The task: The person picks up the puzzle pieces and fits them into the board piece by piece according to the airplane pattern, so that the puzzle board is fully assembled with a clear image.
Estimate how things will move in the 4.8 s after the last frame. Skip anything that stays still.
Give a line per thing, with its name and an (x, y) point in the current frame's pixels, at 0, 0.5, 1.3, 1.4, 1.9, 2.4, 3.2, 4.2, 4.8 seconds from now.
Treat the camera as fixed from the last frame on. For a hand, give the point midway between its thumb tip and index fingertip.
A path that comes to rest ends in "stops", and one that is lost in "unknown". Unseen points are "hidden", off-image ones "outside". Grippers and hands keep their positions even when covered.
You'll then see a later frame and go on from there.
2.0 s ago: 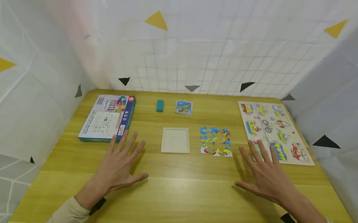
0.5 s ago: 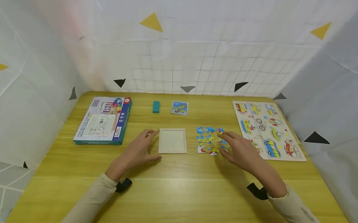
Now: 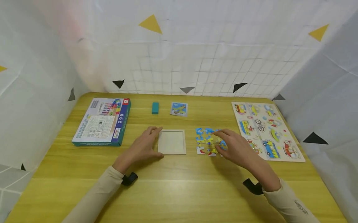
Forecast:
blue sky corner puzzle piece: (199, 131) (199, 131) (199, 131) (199, 131) (199, 131) (198, 130) (190, 127) (177, 130) (171, 130)
right hand: (218, 140) (217, 139) (206, 131) (205, 130) (200, 131) (199, 131) (191, 129) (178, 132) (171, 132)

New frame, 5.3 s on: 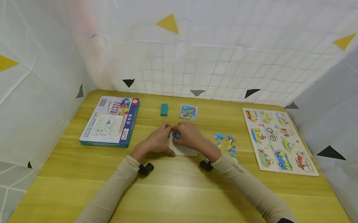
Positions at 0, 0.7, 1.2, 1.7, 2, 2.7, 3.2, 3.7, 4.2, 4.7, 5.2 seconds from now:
blue cloud edge puzzle piece: (219, 136) (219, 136) (219, 136) (219, 136) (219, 136) (219, 136) (219, 136) (219, 136) (215, 133) (209, 132) (202, 132)
right hand: (177, 136) (177, 137) (176, 136) (189, 136) (198, 132) (217, 135) (220, 136) (219, 137) (216, 135) (209, 133) (201, 134)

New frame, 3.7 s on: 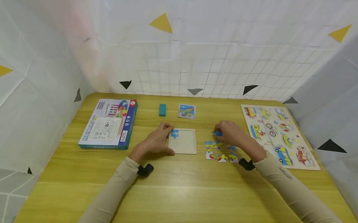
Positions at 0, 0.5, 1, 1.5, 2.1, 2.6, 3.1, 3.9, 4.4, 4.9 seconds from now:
blue cloud edge puzzle piece: (218, 134) (214, 131) (208, 130) (200, 131) (193, 131) (188, 131) (184, 132) stops
right hand: (219, 135) (215, 133) (208, 132) (200, 133) (194, 133) (189, 133) (185, 134) (184, 135) (184, 135) (183, 132)

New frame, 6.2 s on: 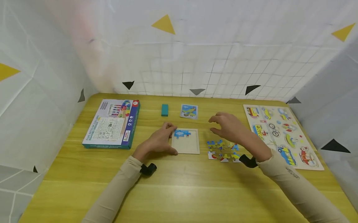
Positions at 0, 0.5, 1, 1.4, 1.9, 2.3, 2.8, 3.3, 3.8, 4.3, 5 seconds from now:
red propeller corner puzzle piece: (232, 137) (232, 137) (232, 137) (232, 135) (231, 135) (231, 135) (230, 132) (224, 131) (220, 129) (215, 129) (207, 129)
right hand: (214, 128) (223, 129) (229, 133) (230, 135) (230, 137) (230, 137) (229, 135) (224, 133) (220, 132) (215, 131) (207, 131)

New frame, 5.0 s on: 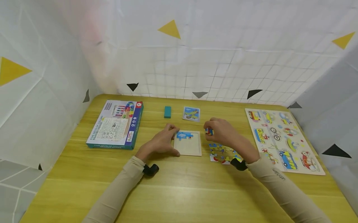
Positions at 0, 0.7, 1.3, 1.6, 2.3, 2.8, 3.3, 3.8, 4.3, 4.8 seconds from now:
red propeller corner puzzle piece: (209, 131) (203, 133) (198, 134) (196, 134) stops
right hand: (209, 133) (203, 135) (199, 136) (197, 137) (194, 138) (194, 138) (194, 138) (200, 134) (215, 145) (215, 148)

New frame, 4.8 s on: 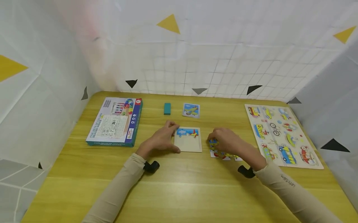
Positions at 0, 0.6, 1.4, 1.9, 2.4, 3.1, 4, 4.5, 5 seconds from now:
blue and yellow edge puzzle piece: (213, 142) (211, 137) (196, 137) (185, 139) (182, 139) stops
right hand: (215, 145) (212, 140) (198, 139) (189, 142) (184, 142) stops

